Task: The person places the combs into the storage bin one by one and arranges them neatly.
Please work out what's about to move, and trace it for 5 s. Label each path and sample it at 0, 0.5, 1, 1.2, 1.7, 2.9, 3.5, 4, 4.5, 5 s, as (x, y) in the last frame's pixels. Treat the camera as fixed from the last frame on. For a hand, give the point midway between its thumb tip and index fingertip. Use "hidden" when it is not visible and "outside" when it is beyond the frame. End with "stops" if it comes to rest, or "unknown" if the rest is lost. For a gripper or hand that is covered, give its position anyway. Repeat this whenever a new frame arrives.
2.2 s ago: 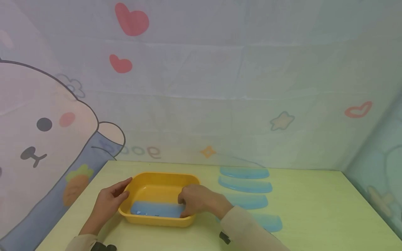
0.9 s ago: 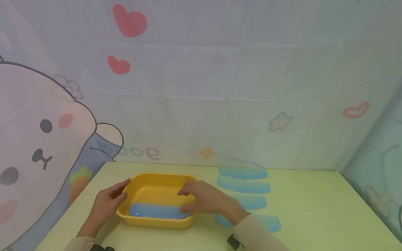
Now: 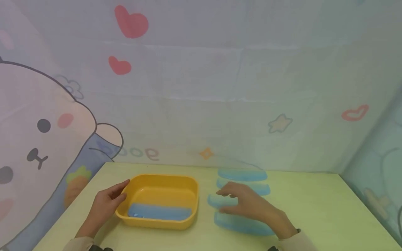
translucent blue comb: (246, 224) (246, 224) (246, 224) (246, 224) (245, 223) (244, 224) (243, 223) (238, 214) (223, 197) (198, 189)
right hand: (215, 199) (237, 202) (250, 207) (254, 209) (259, 215) (258, 219) (255, 218) (249, 208) (236, 195) (213, 186)

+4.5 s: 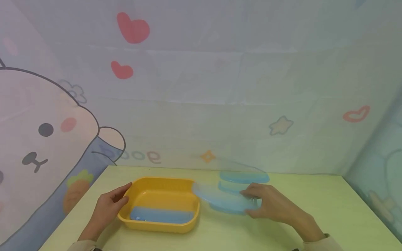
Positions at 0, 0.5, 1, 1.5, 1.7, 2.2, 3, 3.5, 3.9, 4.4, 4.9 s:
translucent blue comb: (225, 199) (199, 191) (182, 189) (171, 195) (169, 196) (169, 199) (169, 200) stops
right hand: (238, 198) (215, 189) (199, 188) (188, 191) (186, 192) (184, 194) (186, 198) (187, 198) (186, 199) (180, 193) (187, 187)

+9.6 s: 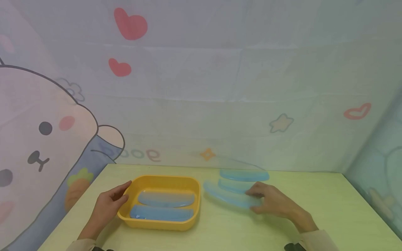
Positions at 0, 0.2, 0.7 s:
translucent blue comb: (232, 197) (228, 194) (210, 187)
right hand: (242, 196) (239, 193) (222, 187)

